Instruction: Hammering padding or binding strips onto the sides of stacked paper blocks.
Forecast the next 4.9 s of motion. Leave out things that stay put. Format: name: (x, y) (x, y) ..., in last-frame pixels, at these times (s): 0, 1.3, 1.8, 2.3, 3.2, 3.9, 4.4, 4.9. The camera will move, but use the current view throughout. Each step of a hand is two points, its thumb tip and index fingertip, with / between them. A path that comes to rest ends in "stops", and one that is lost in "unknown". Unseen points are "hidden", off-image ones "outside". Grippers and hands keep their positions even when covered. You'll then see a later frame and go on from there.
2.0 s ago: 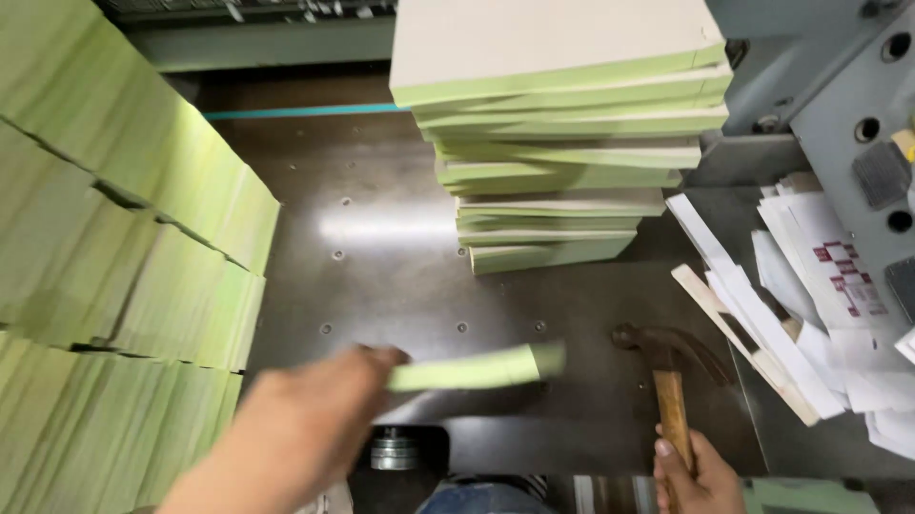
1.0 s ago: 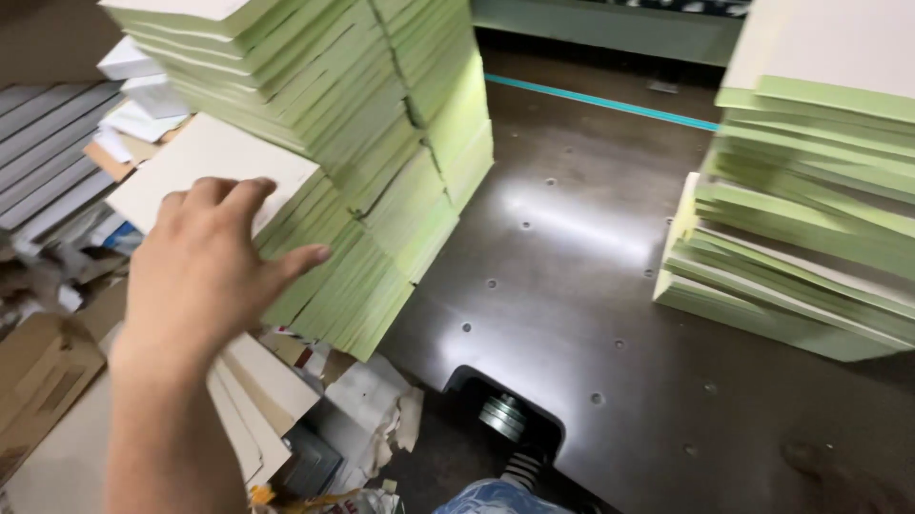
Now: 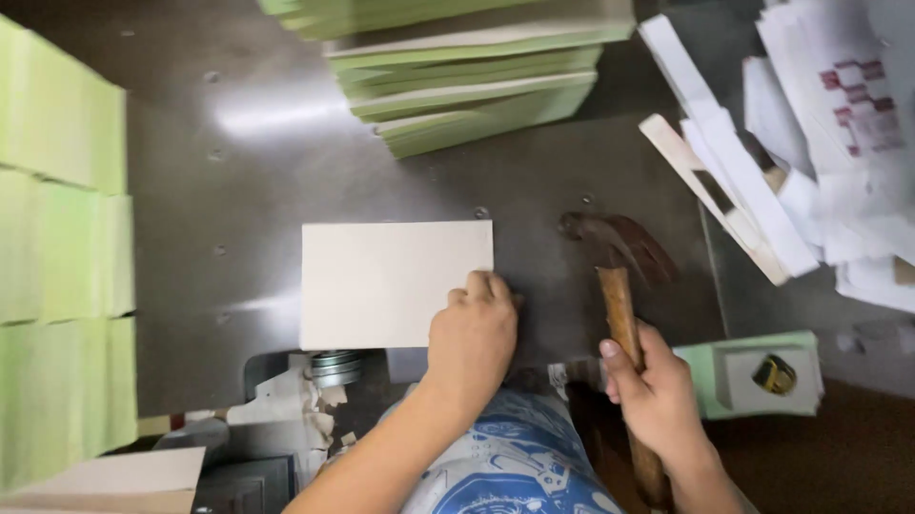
claw hammer with wooden handle: (619, 314) (603, 297) (637, 364) (614, 333) (658, 345) (637, 262) (623, 271) (607, 282)
green paper pad with cream backing: (397, 286) (450, 275) (451, 263) (447, 260) (431, 320) outside hidden hidden
left hand: (489, 305)/(479, 290) (539, 307)/(522, 238) (541, 296)/(525, 229) (537, 294)/(520, 223) (483, 393)/(494, 310) unknown
right hand: (606, 343)/(612, 326) (596, 345)/(608, 346) (606, 399)/(616, 393) (605, 386)/(614, 392) (641, 386)/(638, 378) (620, 313)/(627, 297) unknown

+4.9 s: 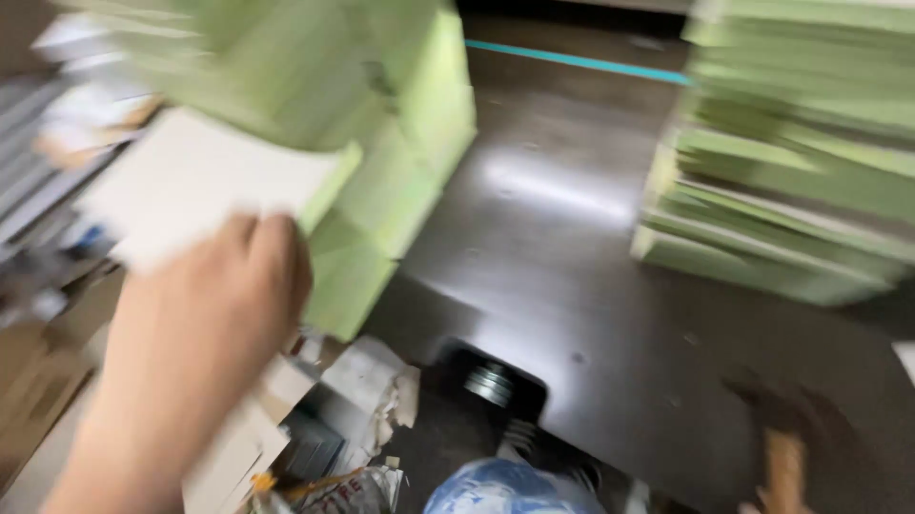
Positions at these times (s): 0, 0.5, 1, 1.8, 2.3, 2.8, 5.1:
claw hammer with wooden handle: (783, 460) (795, 500) outside outside outside outside hidden
green paper pad with cream backing: (214, 193) (653, 370) (662, 388) (652, 381) (658, 380) (660, 370) outside
left hand: (298, 269)/(278, 267) (700, 439)/(699, 413) (729, 457)/(739, 415) (725, 445)/(731, 390) (729, 447)/(737, 383) (733, 432)/(739, 370) (215, 252)/(161, 198)
right hand: (757, 510)/(784, 502) outside outside outside outside outside unknown

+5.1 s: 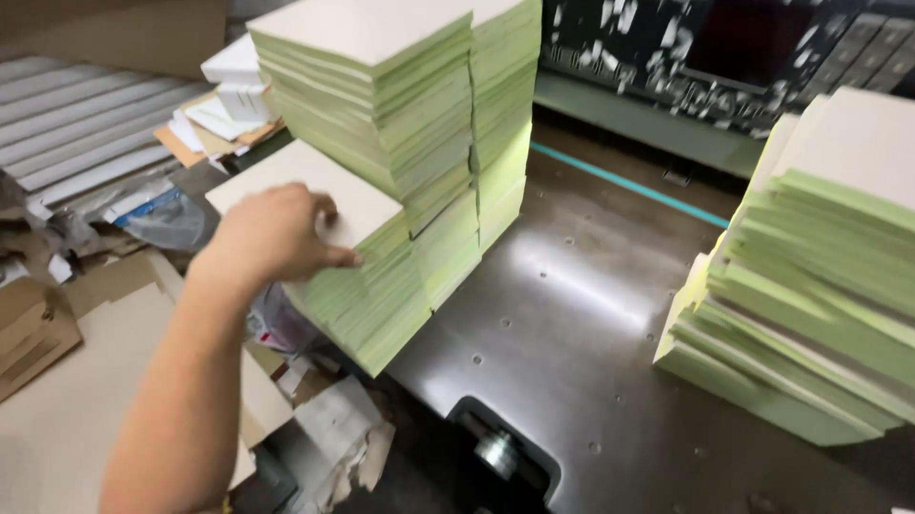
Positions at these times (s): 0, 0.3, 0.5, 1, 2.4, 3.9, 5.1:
green paper pad with cream backing: (303, 204) (299, 200) (451, 302) (676, 499) (682, 487) (697, 375) hidden
left hand: (355, 263)/(324, 209) (348, 262)/(322, 255) (477, 395)/(467, 373) outside outside (586, 352)/(623, 323) unknown

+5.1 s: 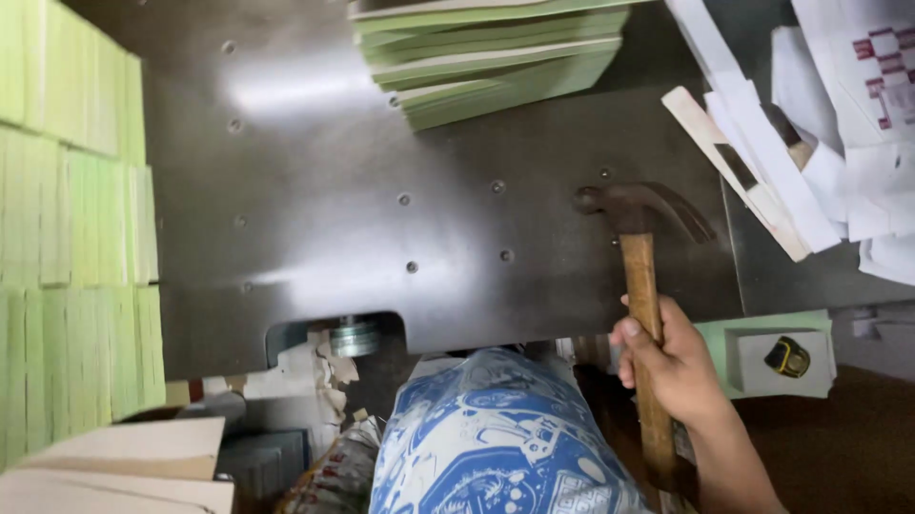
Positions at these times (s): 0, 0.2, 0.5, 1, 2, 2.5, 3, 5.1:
claw hammer with wooden handle: (640, 286) (642, 290) (640, 311) (675, 302) (648, 319) (661, 354) (663, 327) (643, 269)
green paper pad with cream backing: hidden (109, 339) (462, 280) (481, 251) (480, 243) (481, 221) (482, 216) hidden
right hand: (629, 319)/(627, 300) (620, 330)/(623, 312) (624, 351)/(628, 332) (641, 330)/(650, 316) (619, 348)/(629, 348) (640, 382)/(650, 378) (639, 368)/(645, 385) (643, 316)/(639, 308)

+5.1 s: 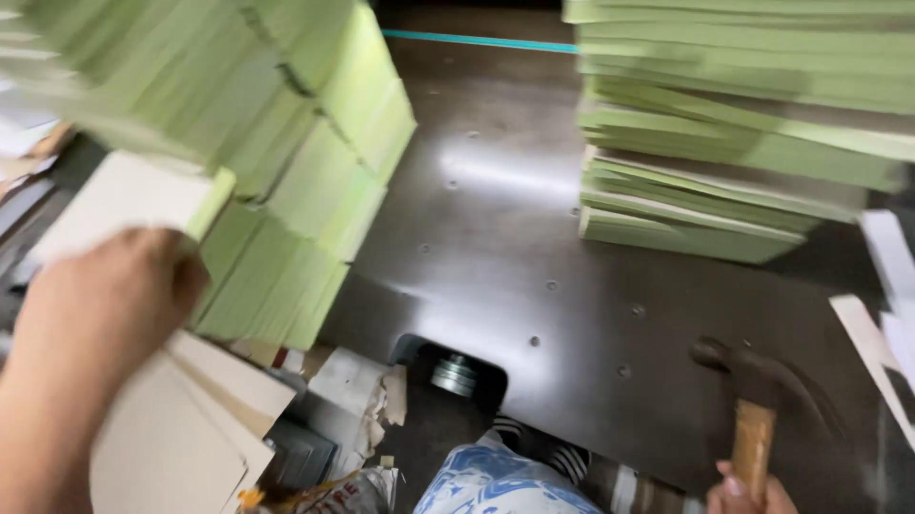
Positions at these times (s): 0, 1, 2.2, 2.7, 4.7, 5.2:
claw hammer with wooden handle: (752, 435) (769, 461) (770, 480) outside hidden hidden
green paper pad with cream backing: (129, 217) (609, 359) (611, 342) (615, 336) hidden hidden
left hand: (191, 265)/(176, 276) (670, 421)/(684, 366) (673, 403)/(684, 344) (679, 393)/(689, 334) (171, 268)/(160, 253) (184, 265)/(150, 219)
right hand: (737, 482)/(734, 475) (742, 483)/(749, 475) outside outside unknown

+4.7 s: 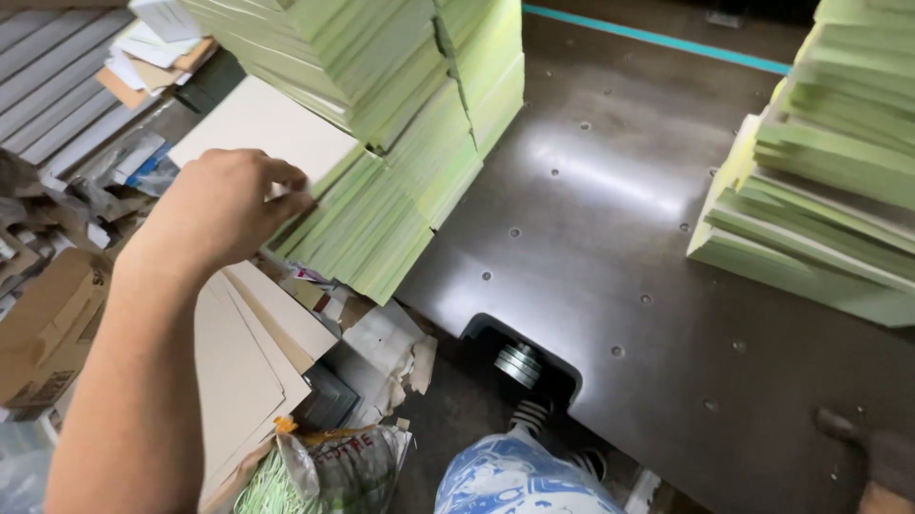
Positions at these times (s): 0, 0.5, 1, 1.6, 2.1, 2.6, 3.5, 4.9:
green paper pad with cream backing: (265, 147) (267, 148) (451, 259) (725, 384) (715, 383) (720, 370) (722, 366) outside
left hand: (306, 204)/(295, 188) (319, 204)/(293, 153) (516, 350)/(515, 312) (783, 473)/(802, 427) (777, 465)/(795, 408) (785, 455)/(801, 395) (787, 471)/(805, 385) outside

